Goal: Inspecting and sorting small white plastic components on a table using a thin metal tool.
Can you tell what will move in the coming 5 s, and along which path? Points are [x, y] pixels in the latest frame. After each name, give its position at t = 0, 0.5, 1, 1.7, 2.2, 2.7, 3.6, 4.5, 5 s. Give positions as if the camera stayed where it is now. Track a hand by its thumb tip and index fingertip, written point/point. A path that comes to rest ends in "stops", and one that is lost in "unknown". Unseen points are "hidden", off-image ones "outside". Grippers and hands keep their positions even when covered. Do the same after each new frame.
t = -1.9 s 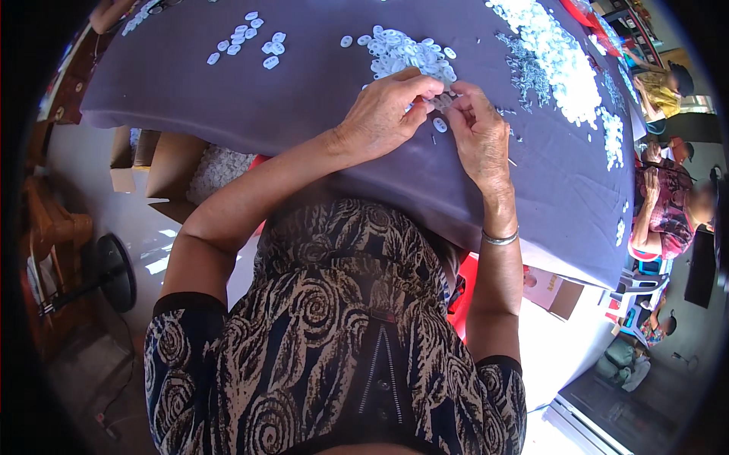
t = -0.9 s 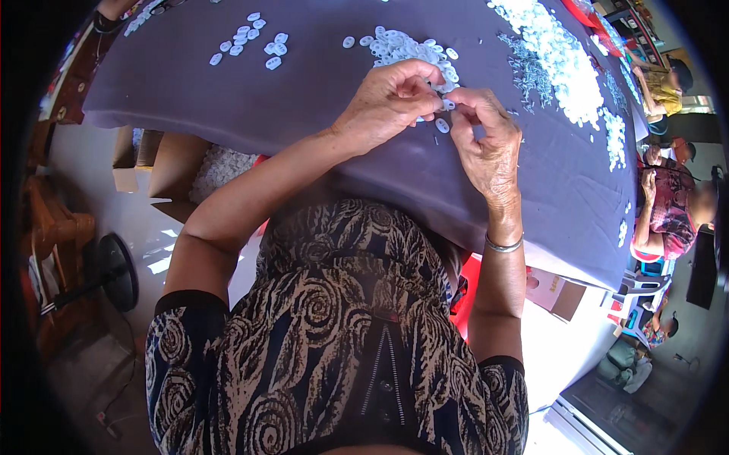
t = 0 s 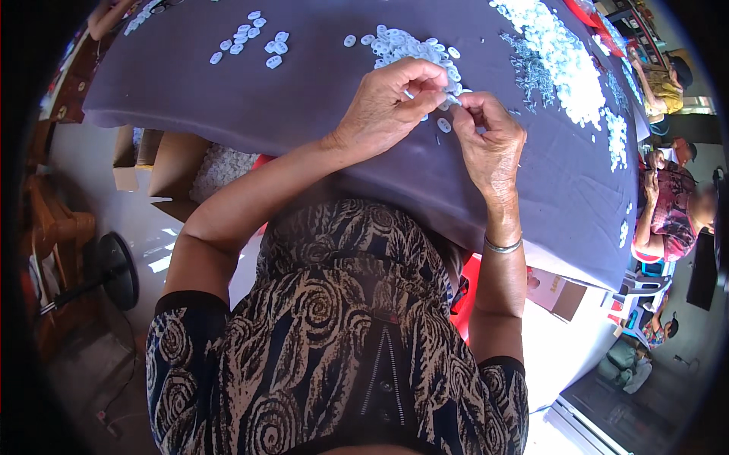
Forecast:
white oval plastic piece: [451, 99] [446, 99] [455, 98] [453, 100] [451, 99] [441, 90] [444, 104] [445, 114] [443, 113]
tiny metal pin: [439, 141] [439, 141] [439, 141] [439, 141] [439, 141] [444, 124] [453, 96] [444, 101] [441, 101]
left hand: [443, 99]/[445, 89] [442, 95]/[442, 89] [446, 102]/[452, 97] [447, 103]/[455, 98] [445, 104]/[451, 93] [438, 92]/[445, 78] [440, 104]/[449, 85] [442, 117]/[449, 92] [438, 115]/[443, 89]
right hand: [462, 109]/[461, 101] [452, 103]/[449, 99] [451, 103]/[452, 106] [457, 101]/[458, 101] [457, 103]/[454, 104] [443, 140]/[452, 135] [462, 105]/[460, 99] [453, 104]/[454, 96] [453, 103]/[450, 96]

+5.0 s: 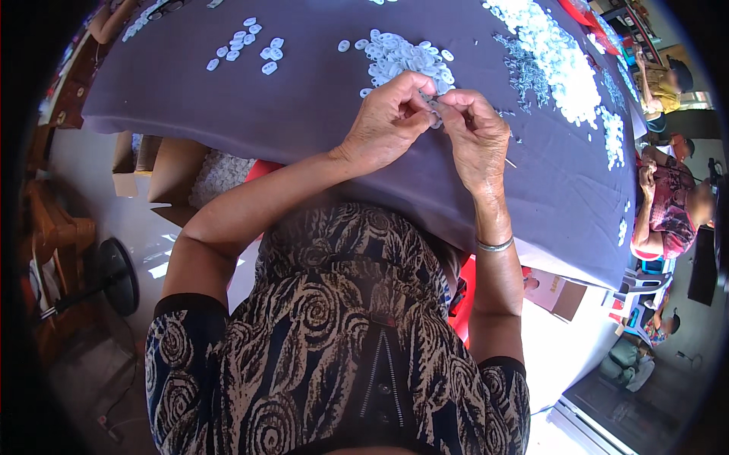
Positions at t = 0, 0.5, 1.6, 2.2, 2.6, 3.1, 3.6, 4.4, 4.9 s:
white oval plastic piece: [436, 116] [440, 115] [433, 105] [432, 101] [433, 103] [433, 102] [433, 102] [438, 122] [438, 125]
white oval plastic piece: [435, 124] [435, 124] [435, 124] [431, 119] [431, 122] [435, 120] [438, 119] [452, 105] [447, 107]
left hand: [431, 117]/[436, 92] [433, 117]/[438, 94] [427, 104]/[436, 82] [427, 101]/[430, 83] [426, 103]/[432, 85] [427, 102]/[434, 84] [428, 103]/[433, 84] [431, 121]/[438, 103] [432, 123]/[440, 100]
right hand: [445, 105]/[442, 98] [462, 100]/[449, 97] [446, 106]/[440, 109] [433, 122]/[439, 115] [434, 128]/[439, 116] [436, 126]/[441, 116] [441, 122]/[444, 111] [460, 104]/[451, 96] [456, 107]/[451, 101]

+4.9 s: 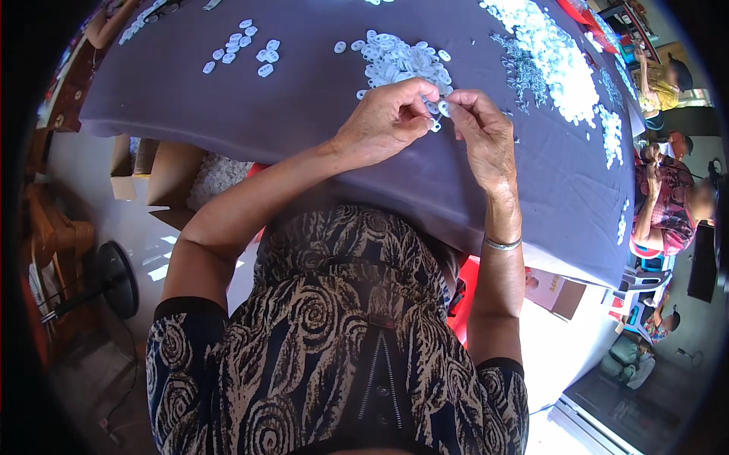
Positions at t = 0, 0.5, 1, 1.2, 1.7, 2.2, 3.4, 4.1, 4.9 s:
white oval plastic piece: [444, 108] [441, 111] [442, 111] [441, 111] [442, 112] [449, 108] [449, 155] [452, 136] [454, 114]
right hand: [453, 108]/[448, 102] [452, 109]/[447, 106] [450, 110]/[448, 105] [450, 110]/[448, 106] [451, 108]/[444, 107] [458, 105]/[451, 99] [463, 120]/[468, 118] [453, 145]/[463, 141] [461, 109]/[455, 100]

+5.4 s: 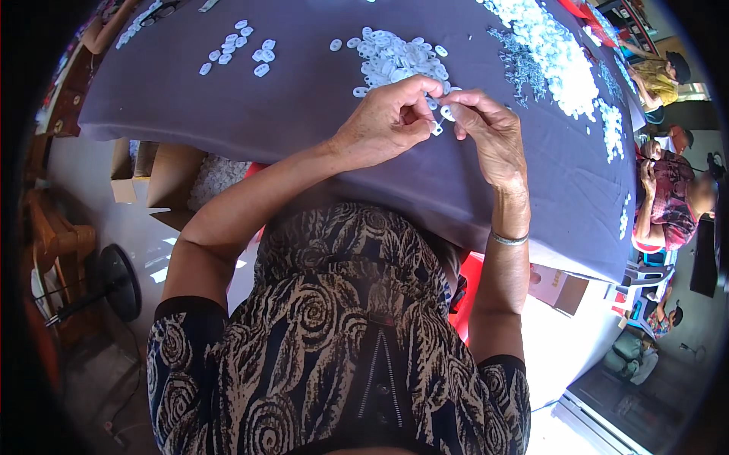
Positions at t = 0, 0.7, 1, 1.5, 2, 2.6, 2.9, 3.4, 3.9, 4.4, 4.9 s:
white oval plastic piece: [436, 129] [437, 131] [436, 131] [436, 131] [437, 129] [430, 116] [434, 110] [434, 109] hidden hidden hidden
white oval plastic piece: [448, 113] [446, 115] [446, 115] [444, 116] [441, 118] [434, 105] [436, 104] [438, 105] hidden hidden hidden
left hand: [429, 127]/[442, 96] [430, 127]/[441, 100] [430, 129]/[441, 99] [429, 130]/[443, 99] [430, 127]/[442, 97] [426, 111]/[431, 86] [427, 109]/[431, 86] [434, 103]/[430, 81] [426, 112]/[435, 92] [450, 130]/[457, 109] [436, 108]/[440, 115]
right hand: [453, 108]/[446, 100] [452, 110]/[444, 104] [452, 110]/[445, 104] [450, 109]/[444, 104] [446, 111]/[440, 106] [436, 108]/[433, 99] [424, 121]/[429, 96] [420, 118]/[430, 90] [409, 123]/[432, 114] [409, 129]/[412, 124] [395, 136]/[394, 121]

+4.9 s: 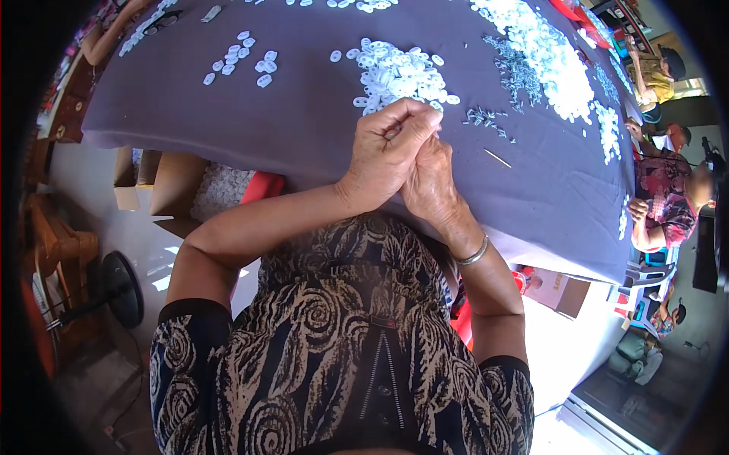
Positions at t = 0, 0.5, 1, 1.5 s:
white oval plastic piece: hidden [421, 111] [376, 83] [336, 62]
white oval plastic piece: hidden [421, 110] [376, 80] [337, 57]
left hand: [433, 116]/[437, 123] [430, 112]/[429, 97] [338, 34]/[339, 31] [317, 33]/[319, 27]
right hand: [394, 144]/[393, 129] [410, 117]/[417, 110] [412, 120]/[411, 104] [440, 119]/[442, 107]

